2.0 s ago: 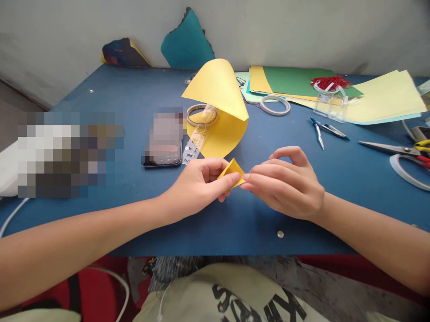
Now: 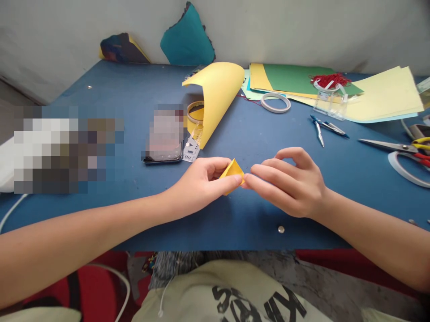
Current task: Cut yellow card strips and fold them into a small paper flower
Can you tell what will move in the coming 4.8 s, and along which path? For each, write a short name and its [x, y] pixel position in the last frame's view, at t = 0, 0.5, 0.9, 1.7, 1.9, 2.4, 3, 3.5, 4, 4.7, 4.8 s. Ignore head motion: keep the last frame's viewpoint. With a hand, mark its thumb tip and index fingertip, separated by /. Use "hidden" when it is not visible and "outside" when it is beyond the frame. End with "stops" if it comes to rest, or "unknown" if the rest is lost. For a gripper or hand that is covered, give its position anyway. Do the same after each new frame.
small folded yellow card piece: [233, 170] [234, 166] [232, 164] [233, 178] [234, 176] [234, 174] [235, 178] [235, 178] [235, 182] [239, 161] [240, 162]
left hand: [246, 178]/[236, 189] [246, 180]/[240, 180] [243, 171]/[239, 176] [250, 177]/[241, 178] [247, 173]/[242, 175] [249, 172]/[242, 173] [249, 178]/[245, 180] [250, 179]/[246, 182] [251, 178]/[244, 181] [224, 163]/[237, 153] [224, 167]/[239, 160]
right hand: [246, 181]/[249, 182] [246, 179]/[247, 178] [246, 179]/[243, 179] [254, 177]/[244, 181] [246, 179]/[249, 177] [240, 181]/[244, 182] [243, 186]/[250, 181] [245, 185]/[250, 184] [250, 186]/[251, 181] [258, 165]/[258, 168] [260, 165]/[261, 169]

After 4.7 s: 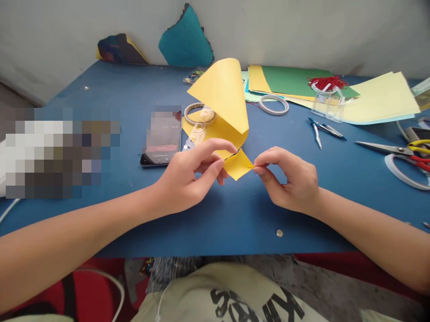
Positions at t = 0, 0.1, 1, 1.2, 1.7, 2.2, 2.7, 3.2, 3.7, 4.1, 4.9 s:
small folded yellow card piece: [237, 165] [239, 165] [242, 173] [243, 173] [243, 171] [245, 179] [245, 188] [242, 182] [241, 183] stops
left hand: [222, 167]/[235, 157] [222, 171]/[237, 164] [223, 179]/[231, 180] [223, 180]/[231, 183] [224, 173]/[236, 178] [225, 180]/[237, 185] [233, 182]/[240, 186] [237, 178]/[239, 185] stops
right hand: [256, 169]/[256, 172] [258, 169]/[259, 173] [260, 169]/[260, 174] [260, 168]/[260, 172] [259, 169]/[259, 173] [242, 193]/[236, 171] [247, 179]/[242, 181] [250, 177]/[242, 177] [250, 180]/[237, 176] [250, 182]/[237, 178] [248, 183]/[235, 176]

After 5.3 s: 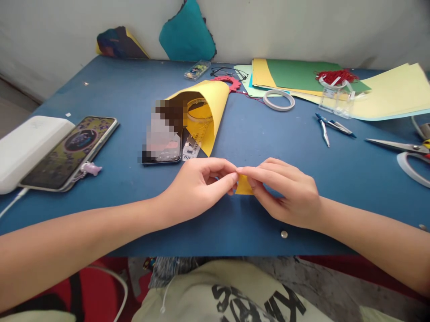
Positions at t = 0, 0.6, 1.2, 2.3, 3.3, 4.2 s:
small folded yellow card piece: [244, 184] [254, 186] [248, 174] [240, 164] [243, 181] [242, 180]
left hand: [239, 177]/[244, 185] [235, 179]/[247, 179] [233, 171]/[236, 173] [226, 167]/[229, 167] [238, 177]/[242, 179] [236, 175]/[245, 179]
right hand: [254, 182]/[237, 175] [255, 177]/[248, 171] [263, 176]/[253, 163] [257, 167]/[255, 170] [253, 174]/[244, 178] [248, 174]/[245, 178]

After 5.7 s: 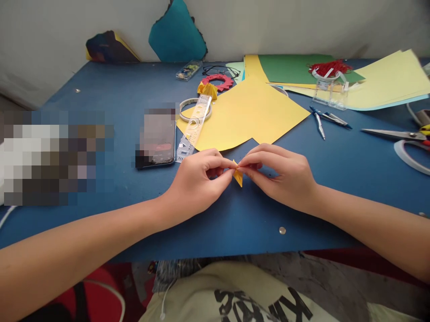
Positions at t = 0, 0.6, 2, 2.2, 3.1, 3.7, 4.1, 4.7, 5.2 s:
left hand: [230, 170]/[240, 171] [236, 172]/[243, 172] [234, 169]/[242, 171] [237, 175]/[244, 170] [229, 173]/[233, 176] [225, 177]/[229, 179] [224, 177]/[227, 179] [230, 179]/[229, 179] [229, 177]/[231, 180]
right hand: [246, 166]/[241, 171] [249, 170]/[241, 173] [251, 164]/[246, 171] [249, 166]/[246, 173] [247, 167]/[243, 173] [240, 175]/[236, 178] [241, 173]/[236, 179] [243, 174]/[237, 179] [239, 177]/[237, 180]

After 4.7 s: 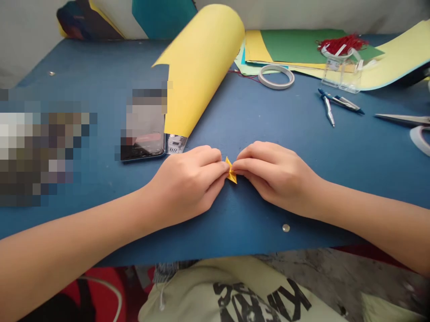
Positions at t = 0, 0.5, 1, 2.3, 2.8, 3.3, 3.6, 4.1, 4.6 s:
small folded yellow card piece: [231, 172] [231, 174] [232, 172] [238, 172] [238, 159] [244, 166] [234, 162] stops
left hand: [227, 173]/[227, 172] [227, 170]/[229, 174] [226, 169]/[231, 174] [230, 174]/[254, 173] [233, 169]/[248, 167] [244, 174]/[265, 179] [237, 165]/[259, 160] [248, 168]/[255, 175] [250, 174]/[251, 183]
right hand: [243, 166]/[235, 172] [238, 171]/[236, 174] [240, 168]/[236, 172] [247, 162]/[243, 168] [253, 162]/[243, 154] [249, 173]/[239, 176] [246, 177]/[229, 170] [242, 164]/[235, 154] [239, 160]/[244, 169]

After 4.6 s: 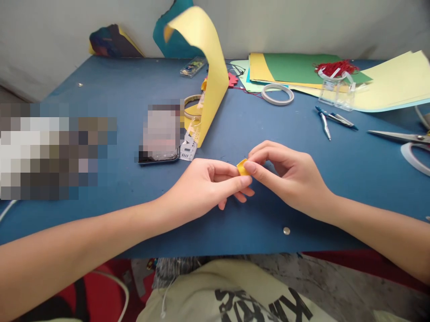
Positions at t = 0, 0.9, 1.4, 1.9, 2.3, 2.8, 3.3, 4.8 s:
left hand: [255, 179]/[256, 187] [252, 177]/[256, 191] [250, 176]/[257, 186] [251, 180]/[258, 189] [250, 181]/[254, 192] [251, 183]/[255, 193] [246, 183]/[251, 194] [245, 170]/[245, 173]
right hand: [246, 166]/[250, 175] [246, 167]/[247, 176] [252, 172]/[247, 174] [250, 170]/[249, 177] [247, 175]/[248, 177] [248, 166]/[247, 180] [243, 180]/[247, 179] [247, 169]/[247, 174]

